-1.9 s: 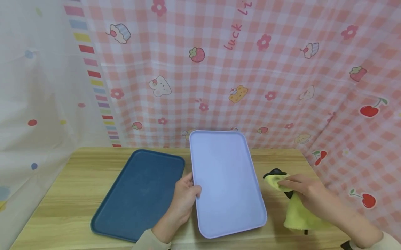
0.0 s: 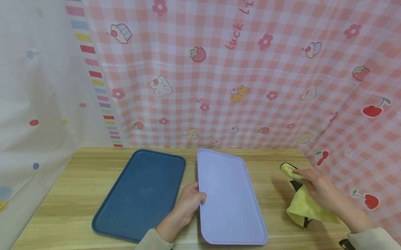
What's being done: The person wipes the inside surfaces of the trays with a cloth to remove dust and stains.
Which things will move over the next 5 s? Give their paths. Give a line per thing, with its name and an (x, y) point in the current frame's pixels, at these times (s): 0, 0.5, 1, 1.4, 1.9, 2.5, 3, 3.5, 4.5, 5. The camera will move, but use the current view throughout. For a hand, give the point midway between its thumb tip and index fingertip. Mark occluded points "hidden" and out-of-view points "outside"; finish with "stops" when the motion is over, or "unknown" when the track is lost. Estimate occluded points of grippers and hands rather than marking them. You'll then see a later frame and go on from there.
lavender tray: (230, 195) (234, 200) (237, 201) stops
dark blue tray: (143, 194) (143, 194) (143, 194) (143, 194) (143, 194) (143, 194) (142, 194) (143, 195) (143, 195) (158, 192)
left hand: (206, 191) (207, 197) (207, 202) (207, 201) (199, 188) (151, 178) (126, 175) unknown

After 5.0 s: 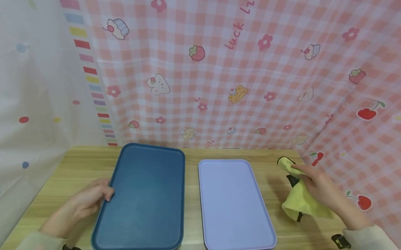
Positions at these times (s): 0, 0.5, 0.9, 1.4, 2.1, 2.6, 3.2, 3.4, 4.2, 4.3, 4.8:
dark blue tray: (154, 192) (171, 188) (185, 185) (204, 183) (213, 188) (214, 186) stops
yellow cloth with black trim: (299, 192) (292, 179) (280, 166) (257, 150) (238, 159) (237, 159) (233, 159) (230, 159) (217, 158) (215, 158) (206, 164)
right hand: (290, 170) (285, 157) (277, 144) (257, 129) (230, 138) (226, 141) (221, 140) (214, 139) (197, 139) (195, 140) (185, 148)

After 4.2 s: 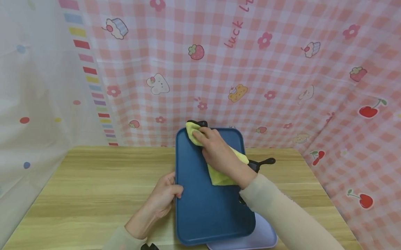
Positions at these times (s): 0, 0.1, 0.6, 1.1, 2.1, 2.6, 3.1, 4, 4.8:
dark blue tray: (213, 184) (213, 184) (214, 183) (211, 181) (207, 177) (206, 176) (205, 174) stops
yellow cloth with black trim: (217, 157) (215, 157) (206, 163) (203, 172) (217, 169) (228, 169) (222, 171) (198, 188) (212, 185)
left hand: (185, 184) (185, 184) (185, 186) (184, 183) (182, 178) stops
right hand: (197, 139) (195, 139) (185, 147) (181, 159) (203, 149) (219, 142) (212, 145) (180, 169) (201, 160)

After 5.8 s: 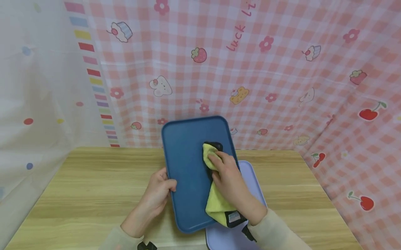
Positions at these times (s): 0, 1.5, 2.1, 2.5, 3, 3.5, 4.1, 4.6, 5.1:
yellow cloth with black trim: (217, 187) (213, 195) (225, 193) (219, 194) (210, 203) (204, 210) (225, 199) (225, 201) (207, 212)
right hand: (210, 161) (203, 172) (221, 165) (213, 171) (194, 188) (187, 202) (219, 177) (220, 179) (192, 198)

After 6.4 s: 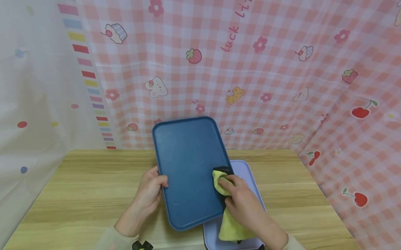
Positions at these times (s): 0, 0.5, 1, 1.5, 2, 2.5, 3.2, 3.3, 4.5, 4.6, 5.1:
yellow cloth with black trim: (231, 208) (211, 211) (201, 216) (208, 197) (200, 160) (212, 156) (218, 170) (219, 174) (240, 208) (241, 210) (253, 218)
right hand: (221, 186) (200, 200) (185, 209) (188, 177) (183, 144) (199, 136) (205, 150) (206, 155) (225, 190) (227, 193) (235, 203)

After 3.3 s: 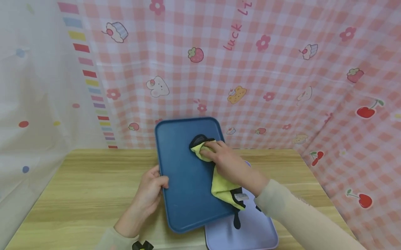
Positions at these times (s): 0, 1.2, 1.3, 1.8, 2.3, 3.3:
dark blue tray: (196, 174) (193, 173) (194, 173) (192, 173) (185, 173) (158, 190)
yellow cloth with black trim: (221, 174) (242, 209) (243, 211) (256, 220) (271, 203) (306, 191)
left hand: (172, 176) (170, 174) (169, 174) (167, 173) (159, 173) (131, 186)
right hand: (207, 155) (227, 191) (229, 194) (237, 203) (256, 185) (294, 168)

